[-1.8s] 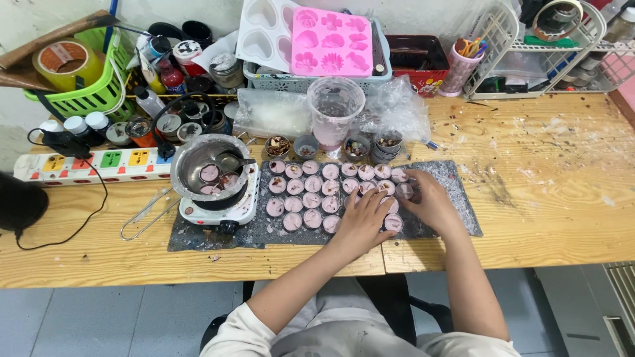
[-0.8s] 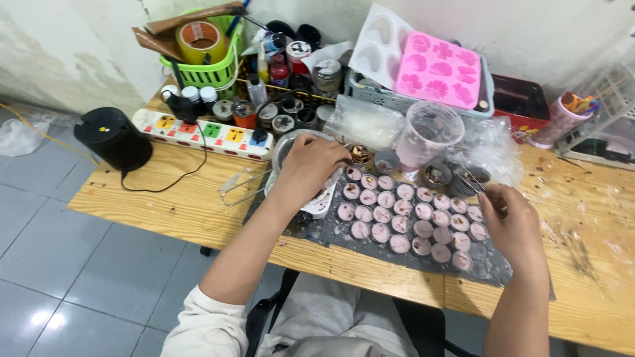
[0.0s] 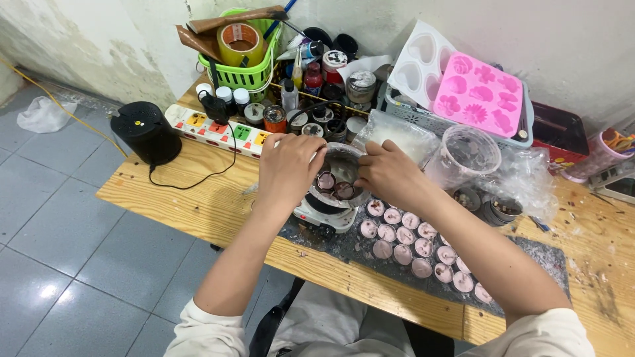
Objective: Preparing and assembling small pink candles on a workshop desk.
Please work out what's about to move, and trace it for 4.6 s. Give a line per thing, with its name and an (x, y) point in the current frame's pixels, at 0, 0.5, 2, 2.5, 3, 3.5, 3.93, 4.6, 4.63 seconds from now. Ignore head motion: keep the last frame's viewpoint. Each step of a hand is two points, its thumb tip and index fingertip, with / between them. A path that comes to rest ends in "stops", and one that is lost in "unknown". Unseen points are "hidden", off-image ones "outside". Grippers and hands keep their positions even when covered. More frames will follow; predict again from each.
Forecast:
metal tweezers: (416, 187) (356, 165) (356, 168) (355, 175) (386, 195) (392, 199) (391, 201) (541, 293) (538, 294)
silver tealight tin: hidden hidden hidden (333, 178) (361, 190) (365, 195) (365, 196) (523, 297) (520, 298)
left hand: (324, 150)/(322, 144) (324, 150)/(322, 146) (322, 158)/(320, 154) (320, 160)/(317, 153) (316, 171)/(310, 165) stops
right hand: (357, 187)/(368, 180) (363, 168)/(377, 163) (359, 171)/(372, 166) (360, 177)/(371, 174) (395, 204)/(402, 200) (401, 208)/(407, 205) (402, 207)/(407, 205) (549, 294)/(557, 295) (544, 294)/(553, 296)

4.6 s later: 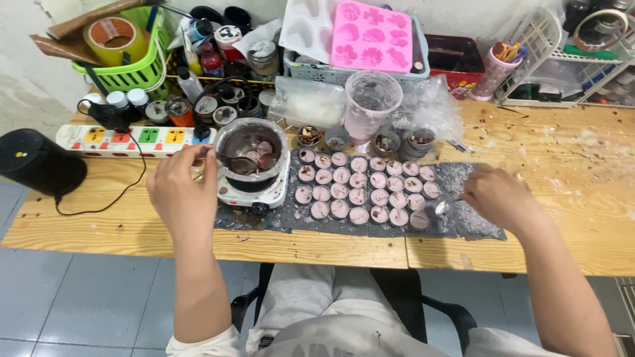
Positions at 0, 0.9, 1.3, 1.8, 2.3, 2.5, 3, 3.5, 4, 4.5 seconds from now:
metal tweezers: (458, 199) (284, 140) (269, 144) (278, 150) (288, 156) (293, 156) (301, 157) (318, 155) (449, 203) (453, 208)
silver tealight tin: hidden hidden (260, 161) (258, 158) (263, 159) (267, 156) (275, 157) (293, 152) (431, 220) (439, 219)
right hand: (462, 197)/(471, 197) (291, 147)/(304, 135) (272, 147)/(282, 141) (267, 151)/(276, 141) (299, 159)/(303, 154) (302, 161)/(307, 157) (310, 161)/(312, 159) (327, 167)/(334, 161) (450, 204)/(465, 201) (456, 212)/(468, 206)

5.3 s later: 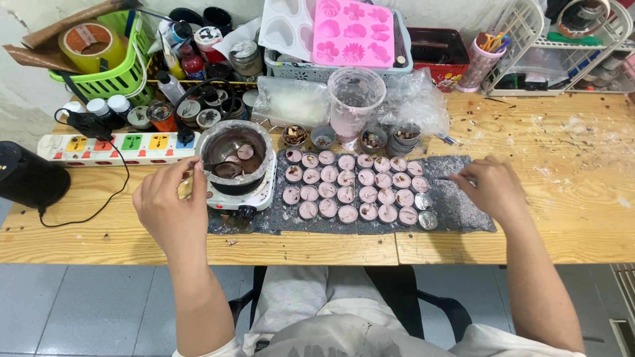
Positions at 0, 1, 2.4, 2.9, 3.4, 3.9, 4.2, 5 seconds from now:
metal spoon: (223, 170) (214, 172) (213, 162) stops
metal tweezers: (447, 178) (288, 146) (451, 163) (292, 133) (247, 150) (250, 146) (252, 144) (247, 153)
pink tealight candle: (420, 183) (258, 153) (247, 162) (247, 162) hidden hidden hidden hidden
pink tealight candle: (416, 168) (416, 168) (423, 153) (264, 142) (246, 163) stops
left hand: (200, 166)/(195, 164) (200, 159)/(194, 153) (199, 156)/(194, 150) (202, 159)/(196, 152) (199, 155)/(195, 147) stops
right hand: (451, 181)/(464, 180) (294, 144)/(303, 143) (454, 161)/(463, 169) (301, 134)/(308, 132) (246, 154)/(255, 145) (244, 160)/(256, 158) (254, 145)/(264, 144) (251, 156)/(259, 151)

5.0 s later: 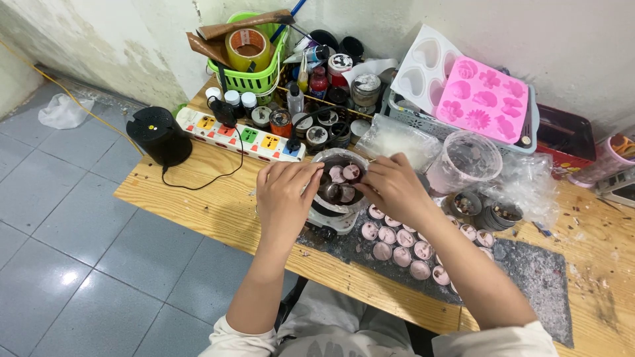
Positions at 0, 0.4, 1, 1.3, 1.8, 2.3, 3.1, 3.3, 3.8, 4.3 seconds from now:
metal tweezers: (355, 184) (382, 198) (386, 204) (387, 204) (386, 205) (435, 204) (525, 267) (521, 258) (539, 267) (554, 292)
silver tealight tin: (334, 192) (357, 190) (360, 196) (363, 195) (362, 195) (407, 195) (499, 268) stops
right hand: (358, 188)/(368, 186) (389, 204)/(395, 202) (392, 211)/(397, 209) (396, 211)/(401, 209) (396, 212)/(398, 207) (441, 216)/(445, 211) (525, 267)/(537, 269) (526, 258)/(538, 262) (526, 261)/(532, 263) (528, 280)/(527, 281)

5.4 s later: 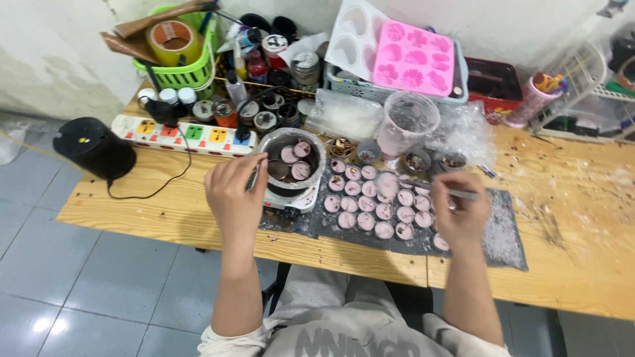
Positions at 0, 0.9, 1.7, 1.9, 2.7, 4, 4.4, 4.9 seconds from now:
metal spoon: (275, 169) hidden hidden hidden hidden (296, 157) (289, 152) (291, 152)
metal tweezers: (437, 188) (311, 163) (313, 159) (328, 163) (392, 193) hidden hidden hidden
pink tealight candle: (387, 184) (273, 164) (291, 168) (294, 167) (294, 167) hidden hidden hidden
left hand: (265, 164)/(261, 155) (268, 159)/(266, 150) (281, 162)/(280, 149) (284, 165)/(284, 155) (286, 169)/(283, 161) (255, 183)/(243, 169) (258, 183)/(242, 170) (259, 184)/(247, 171)
right hand: (438, 184)/(444, 178) (314, 162)/(317, 157) (315, 160)/(320, 155) (325, 159)/(327, 155) (384, 196)/(391, 193) (312, 154)/(308, 149) (304, 153)/(299, 146) (310, 146)/(307, 141)

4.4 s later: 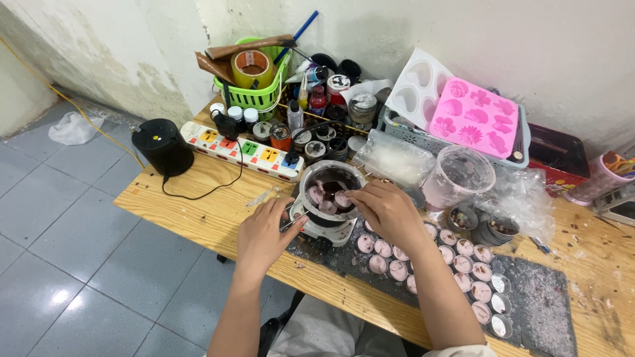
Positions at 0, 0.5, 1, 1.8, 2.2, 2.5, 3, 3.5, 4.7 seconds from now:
left hand: (302, 218)/(289, 202) (302, 219)/(293, 203) (302, 217)/(292, 202) (306, 218)/(294, 202) (306, 219)/(295, 204) (306, 220)/(294, 204) (306, 220)/(295, 204) (305, 221)/(294, 206) (304, 221)/(288, 221)

